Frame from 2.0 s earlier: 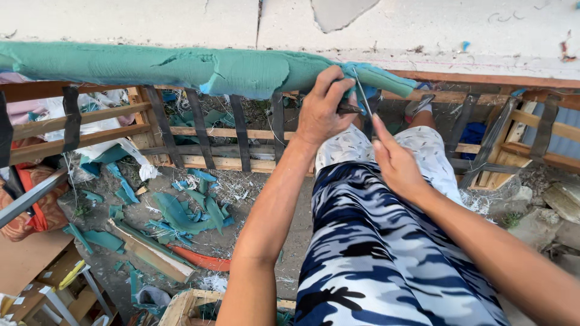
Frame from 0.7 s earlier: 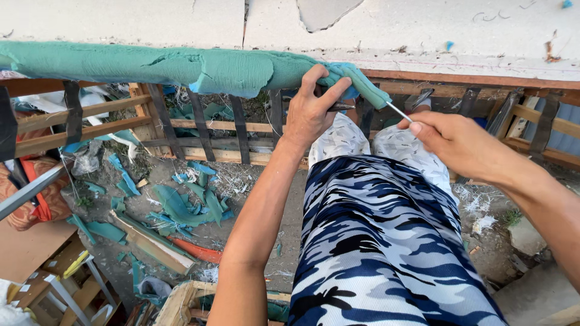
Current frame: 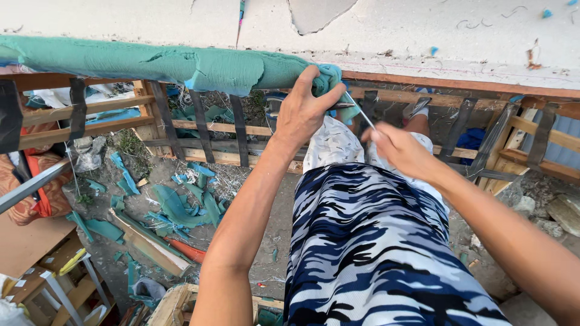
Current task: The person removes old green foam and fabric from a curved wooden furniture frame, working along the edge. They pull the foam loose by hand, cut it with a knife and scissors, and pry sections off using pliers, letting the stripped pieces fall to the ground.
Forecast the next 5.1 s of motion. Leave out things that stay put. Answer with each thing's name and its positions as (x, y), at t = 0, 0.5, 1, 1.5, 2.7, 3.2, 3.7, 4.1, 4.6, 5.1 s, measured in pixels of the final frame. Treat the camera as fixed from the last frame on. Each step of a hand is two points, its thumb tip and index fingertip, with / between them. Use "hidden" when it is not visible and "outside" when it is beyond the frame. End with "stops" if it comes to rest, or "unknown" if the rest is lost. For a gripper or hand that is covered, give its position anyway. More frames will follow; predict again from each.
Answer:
long screwdriver with dark handle: (372, 128) (360, 99) (348, 151) (344, 98) (361, 120) (332, 90) (404, 83) (358, 95) (307, 141) (313, 136)
needle-nose pliers with blue handles: (332, 107) (327, 102) (300, 97) (298, 86) (302, 95) (307, 96) (324, 90) (308, 96) (310, 134) (349, 149)
strip of green fabric and blue foam: (334, 91) (333, 88) (323, 93) (314, 75) (328, 96) (327, 95) (341, 91) stops
left hand: (323, 100)/(343, 86) (328, 94)/(336, 79) (321, 93)/(314, 81) (308, 96)/(314, 88) (317, 89)/(310, 86) (319, 91)/(312, 86) (333, 88)/(318, 57) (325, 87)/(321, 73) (284, 102)/(303, 129) (270, 93)/(299, 121)
right hand: (361, 123)/(354, 129) (346, 91)/(349, 93) (338, 127)/(320, 119) (328, 71)/(321, 87) (371, 148)/(365, 114) (339, 110)/(333, 96) (404, 67)/(385, 54) (366, 132)/(371, 98) (330, 165)/(337, 116) (371, 176)/(361, 138)

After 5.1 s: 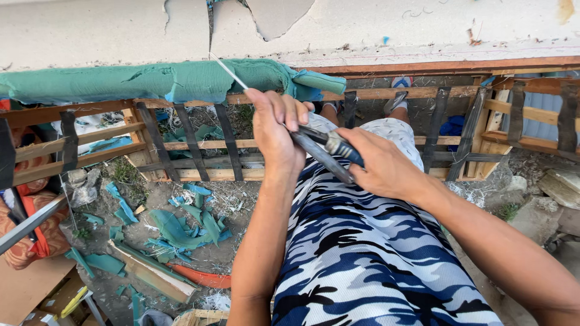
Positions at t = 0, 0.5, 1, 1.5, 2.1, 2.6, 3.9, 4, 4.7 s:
long screwdriver with dark handle: (292, 132) (308, 96) (291, 104) (287, 89) (288, 87) (273, 75) (268, 75) stops
needle-nose pliers with blue handles: (328, 141) (369, 109) (351, 101) (336, 108) (326, 96) (339, 107) (394, 84) (381, 98) (383, 99)
strip of green fabric and blue foam: (314, 83) (315, 84) (303, 96) (305, 93) (301, 96) stops
left hand: (246, 97)/(277, 120) (322, 87)/(317, 77) (302, 95)/(292, 98) (298, 91)/(287, 95) (295, 88)/(286, 67) (300, 69)/(291, 60) (298, 71)/(289, 63) stops
right hand: (354, 166)/(339, 131) (388, 142)/(362, 121) (350, 118)/(340, 111) (335, 129)/(325, 121) (322, 116)/(322, 105) (336, 126)/(323, 119) (375, 102)/(363, 84) (370, 116)/(359, 98) (382, 114)/(359, 103)

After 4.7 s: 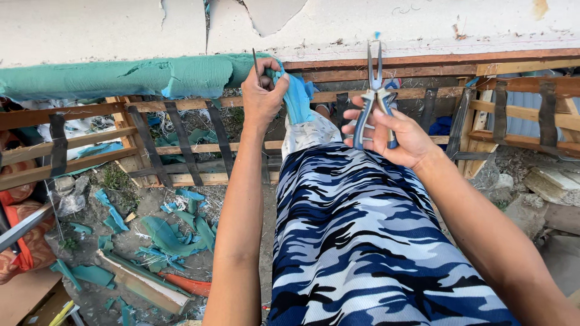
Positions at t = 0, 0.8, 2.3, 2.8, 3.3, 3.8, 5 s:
long screwdriver with dark handle: (258, 72) (253, 74) (251, 71) (274, 78) (282, 80) (292, 81) (288, 80)
needle-nose pliers with blue handles: (375, 95) (374, 94) (473, 83) (370, 121) (402, 75) (430, 71) (403, 70)
strip of green fabric and blue foam: (296, 94) (294, 97) (292, 93) (298, 93) (304, 90) stops
left hand: (289, 71)/(280, 63) (286, 71)/(277, 64) (284, 68)/(276, 62) (291, 74)/(281, 62) (299, 73)/(288, 56) (304, 76)/(292, 54) (306, 75)/(265, 57)
right hand: (375, 109)/(353, 100) (356, 102)/(357, 110) (441, 88)/(435, 80) (366, 143)/(365, 135) (421, 93)/(421, 74) (465, 73)/(460, 66) (438, 73)/(430, 61)

